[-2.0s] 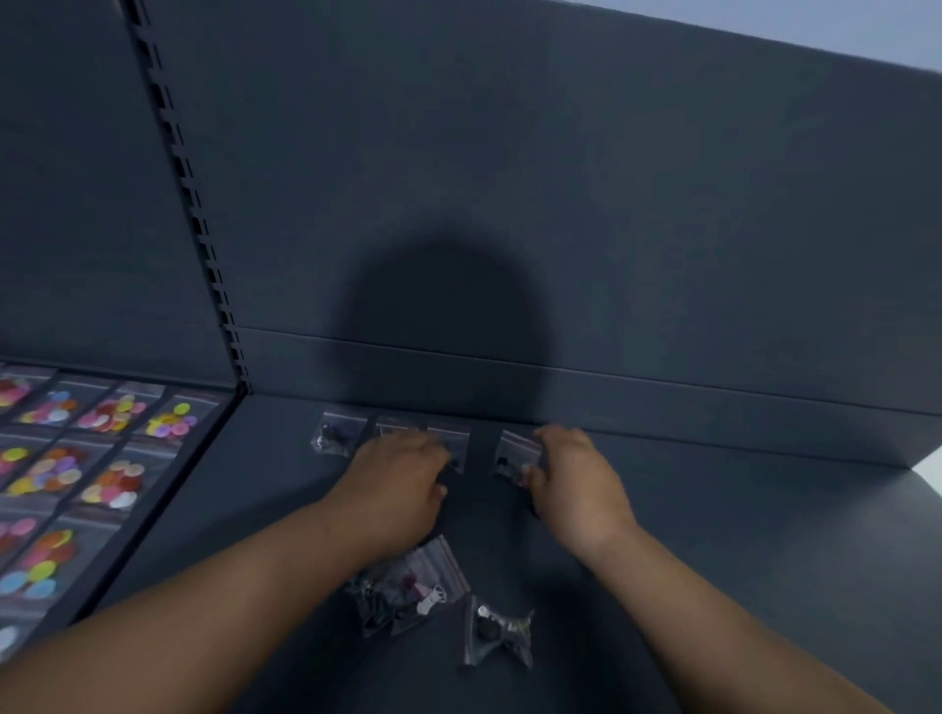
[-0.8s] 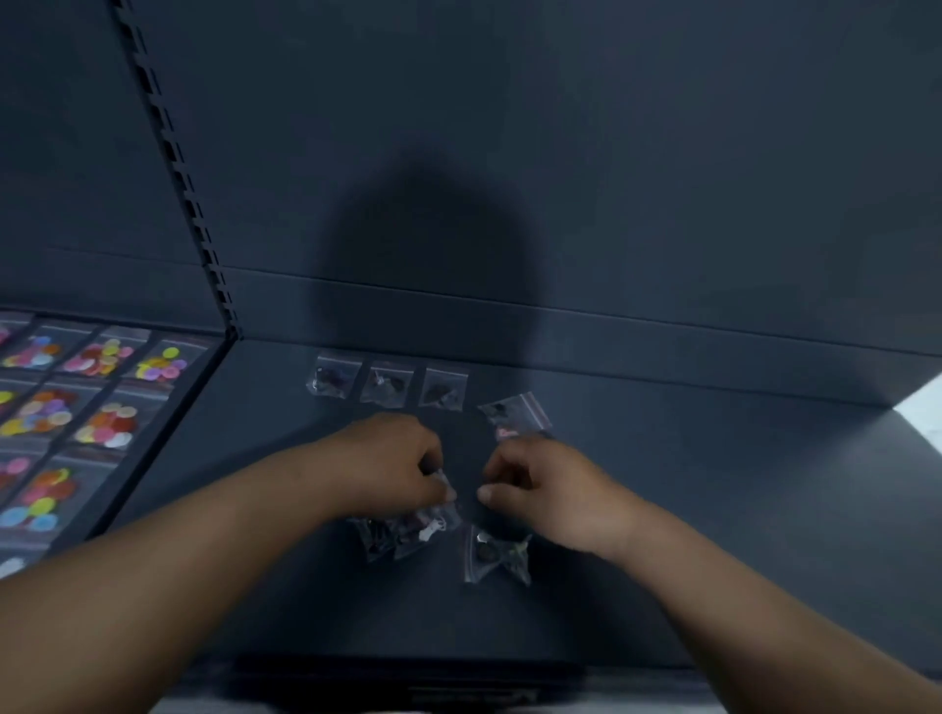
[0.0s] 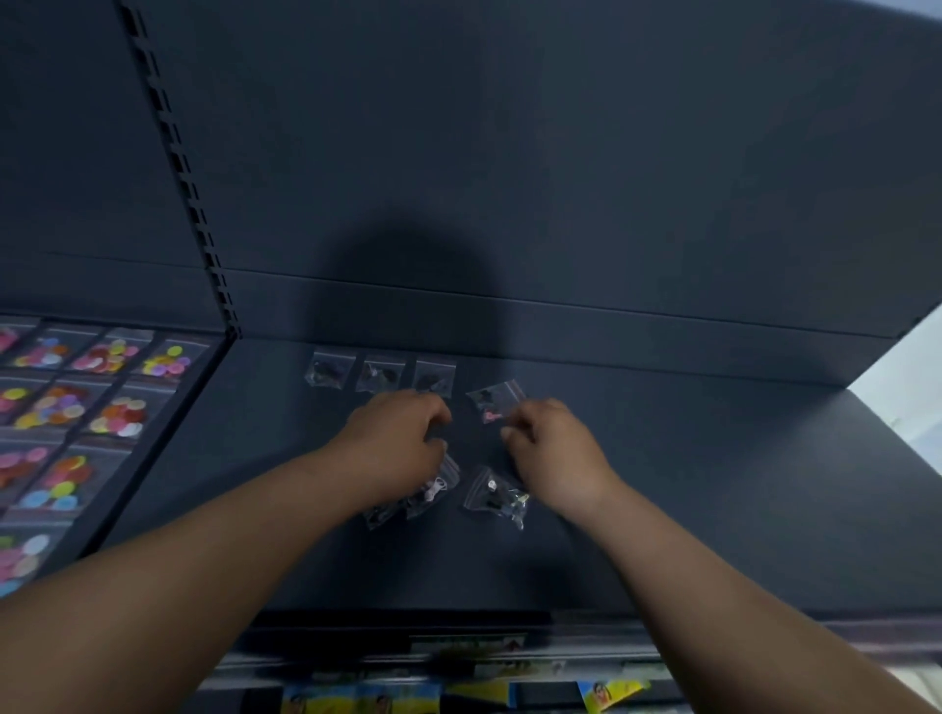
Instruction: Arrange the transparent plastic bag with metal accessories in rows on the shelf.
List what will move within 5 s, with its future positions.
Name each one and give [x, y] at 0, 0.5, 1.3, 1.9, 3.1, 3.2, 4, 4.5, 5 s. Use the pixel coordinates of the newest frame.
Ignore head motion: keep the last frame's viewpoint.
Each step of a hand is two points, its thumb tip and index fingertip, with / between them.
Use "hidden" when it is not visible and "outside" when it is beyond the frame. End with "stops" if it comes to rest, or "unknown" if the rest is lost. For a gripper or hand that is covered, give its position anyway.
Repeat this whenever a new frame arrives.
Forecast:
clear bag with dark and pink metal parts: [496, 400] [480, 385] stops
clear bag with pink and white zipper pulls: [434, 483] [431, 477] [504, 392] [534, 398] [525, 386] stops
clear bag with yellow-green metal parts: [497, 496] [497, 496] [497, 496] [494, 499] [583, 400] [581, 399] [574, 387] stops
left hand: [443, 435]/[450, 411] [429, 458]/[422, 450] [489, 385]/[482, 388] [477, 474]/[479, 468] [499, 399]/[507, 394] [505, 413]/[511, 394] [550, 437]/[546, 386] [514, 415]/[509, 361] [465, 417]/[451, 370]
right hand: [505, 425]/[502, 427] [488, 424]/[472, 405] [510, 406]/[511, 396] [542, 397]/[558, 392] [598, 404]/[596, 395] [602, 402]/[597, 377] [554, 425]/[563, 383] [532, 405]/[541, 362] [491, 407]/[506, 368]

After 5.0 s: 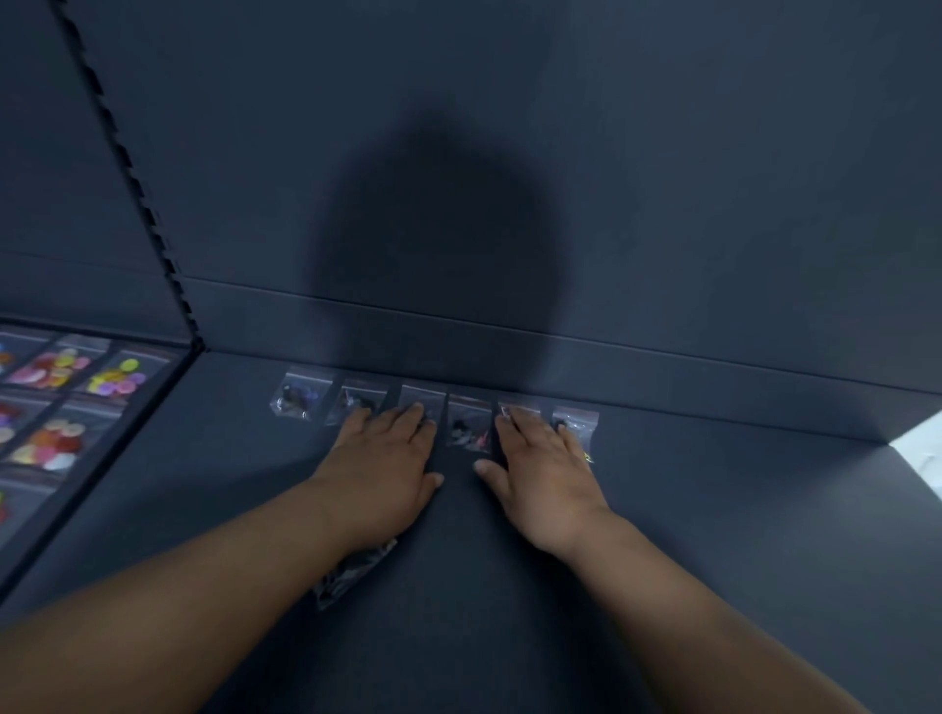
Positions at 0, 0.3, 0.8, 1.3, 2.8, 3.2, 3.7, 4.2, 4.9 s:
clear bag with dark metal parts: hidden hidden hidden [351, 542] [280, 487] [277, 478] [253, 455] [256, 441] hidden
clear bag with dark metal parts: hidden hidden hidden hidden [352, 506] [342, 472] [324, 466] [324, 455] [249, 461]
left hand: [445, 466]/[436, 405] [470, 478]/[474, 413] [502, 486]/[496, 418] [381, 441]/[371, 377] [255, 466]/[275, 448] [286, 565]/[321, 464] [252, 529]/[288, 435] [262, 519]/[295, 427] [185, 488]/[173, 439]
right hand: [477, 455]/[499, 406] [531, 449]/[561, 409] [530, 458]/[558, 408] [421, 459]/[427, 401] [356, 465]/[370, 470] [314, 557]/[327, 469] [277, 555]/[319, 451] [272, 537]/[320, 444] [231, 487]/[230, 406]

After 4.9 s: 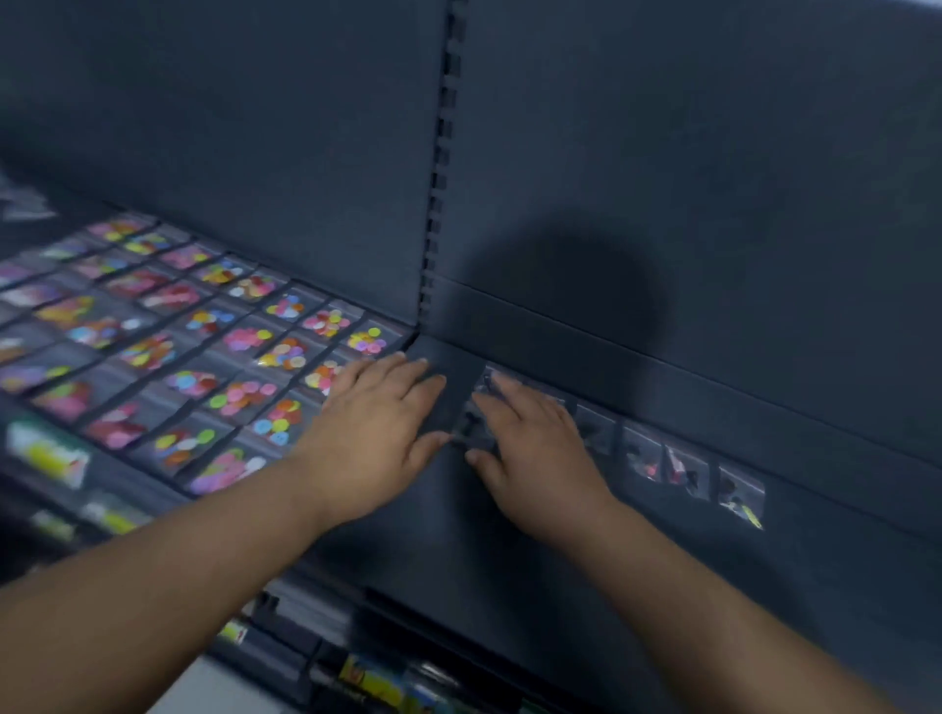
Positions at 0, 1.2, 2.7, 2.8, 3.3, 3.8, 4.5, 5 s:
left hand: [439, 436]/[419, 397] outside outside outside outside outside outside [218, 498]/[189, 502]
right hand: [464, 446]/[469, 383] outside outside outside outside outside outside [173, 517]/[154, 551]

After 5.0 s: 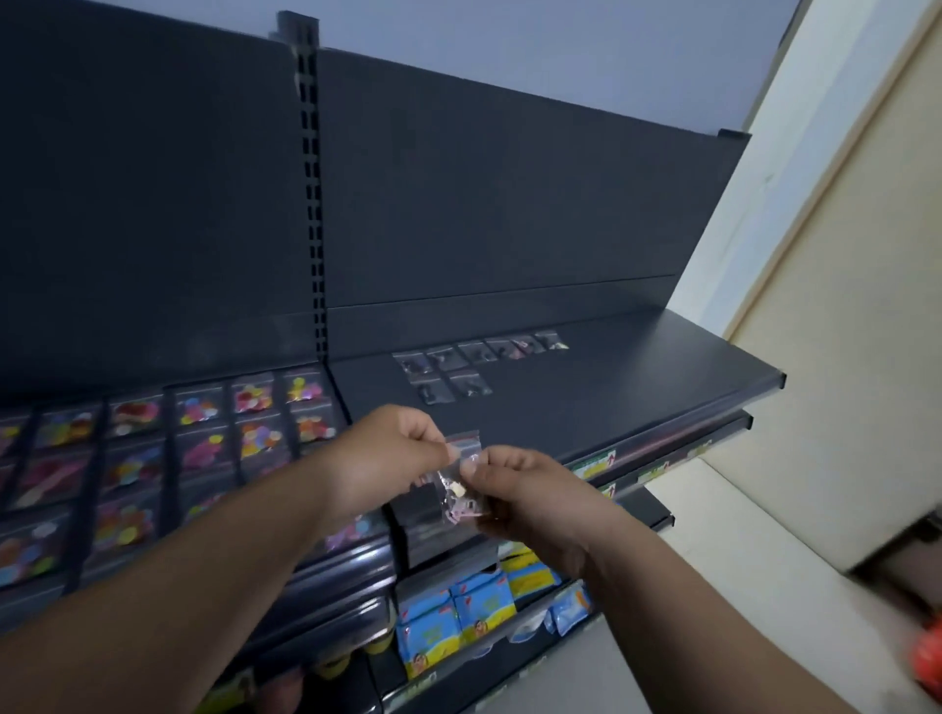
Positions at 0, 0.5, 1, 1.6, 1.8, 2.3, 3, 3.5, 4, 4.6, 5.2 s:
clear bag with gold and pink zipper pulls: [461, 480] [498, 410] [513, 383] [497, 382] stops
clear bag with silver metal parts: hidden [494, 406] [529, 356] [532, 339] [533, 337] [580, 333] [573, 338] [569, 336] [555, 352] stops
left hand: [458, 446]/[448, 459] [496, 415]/[489, 420] [486, 381]/[497, 371] [483, 369]/[483, 349] [480, 365]/[483, 344] [523, 354]/[529, 340] [547, 397]/[520, 367] [547, 395]/[517, 363] [512, 372]/[484, 341] [211, 622]/[93, 569] unknown
right hand: [451, 468]/[467, 480] [508, 398]/[509, 401] [528, 364]/[527, 369] [525, 388]/[501, 386] [523, 382]/[498, 374] [546, 356]/[550, 347] [559, 384]/[523, 364] [558, 384]/[523, 362] [526, 371]/[503, 360] [262, 580]/[207, 508] unknown

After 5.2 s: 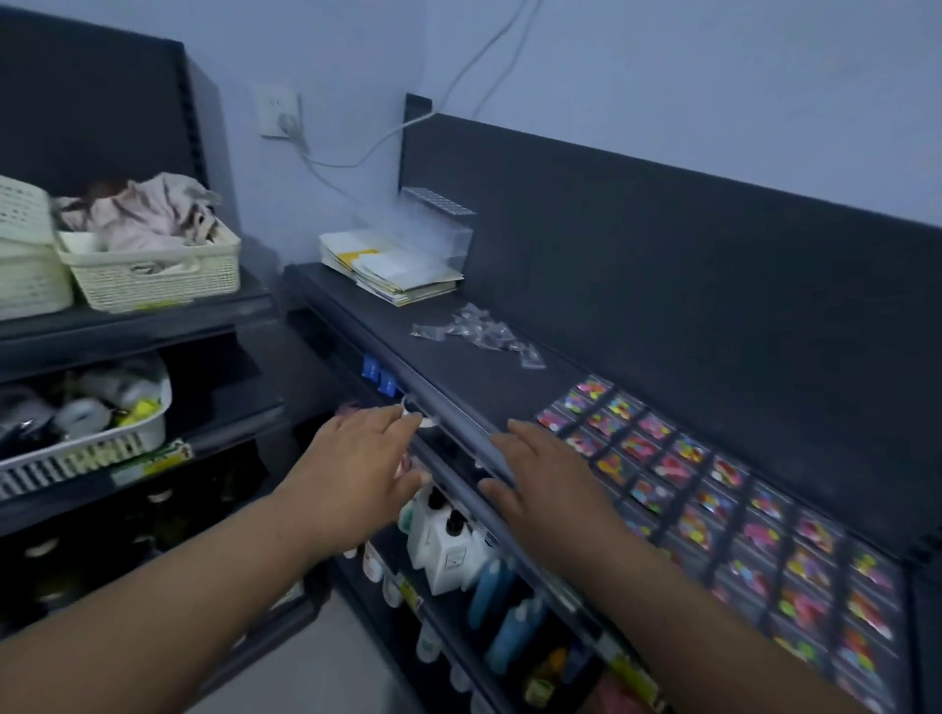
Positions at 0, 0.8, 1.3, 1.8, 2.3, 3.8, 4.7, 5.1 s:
clear bag with small dark zipper pulls: [530, 356] [528, 351] [531, 363] [522, 349] [687, 523] outside outside outside
clear zip bag with grey metal parts: [428, 331] [435, 322] [433, 339] [481, 321] [637, 484] outside outside outside
left hand: [434, 464]/[427, 397] [442, 327]/[433, 311] [425, 330]/[415, 326] [478, 332]/[481, 322] [655, 516]/[651, 502] outside outside outside
right hand: [480, 473]/[492, 423] [534, 341]/[542, 344] [521, 360]/[536, 366] [520, 350]/[521, 342] [662, 518]/[683, 517] outside outside outside

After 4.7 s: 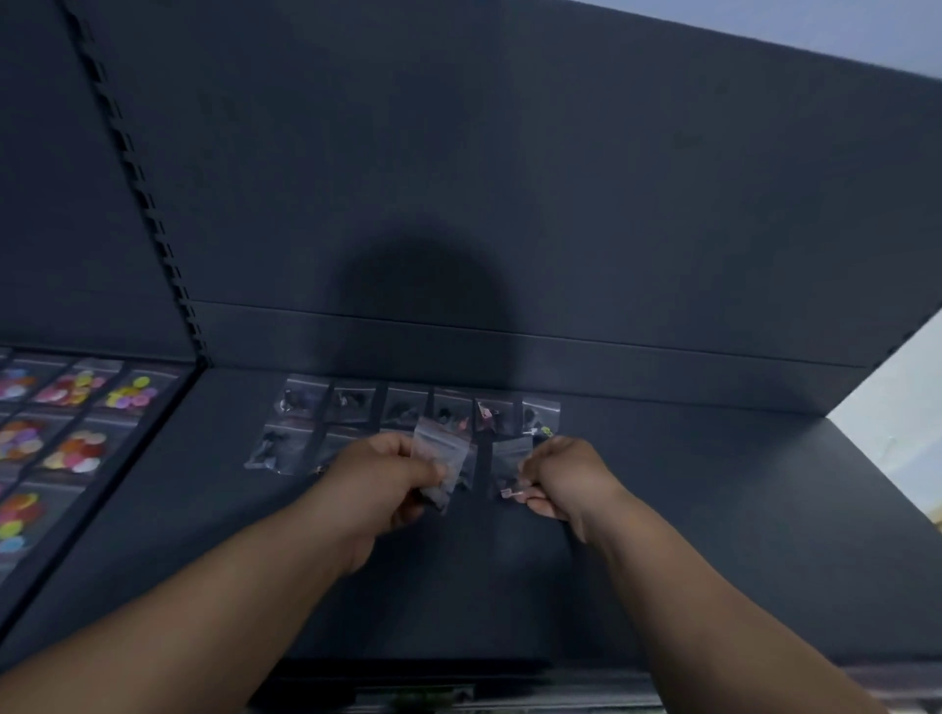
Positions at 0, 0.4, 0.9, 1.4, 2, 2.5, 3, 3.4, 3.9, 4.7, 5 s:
clear zip bag with grey metal parts: [440, 461] [461, 456] [511, 452] [568, 477] [560, 465] [521, 504] [454, 569] hidden hidden hidden hidden
left hand: [444, 472]/[441, 458] [450, 459]/[456, 453] [492, 456]/[493, 445] [509, 480]/[519, 453] [524, 522]/[528, 456] [446, 504]/[439, 441] outside unknown
right hand: [525, 471]/[522, 462] [523, 472]/[522, 463] [508, 445]/[512, 450] [583, 473]/[591, 452] [551, 501]/[534, 467] [485, 477]/[484, 435] outside unknown

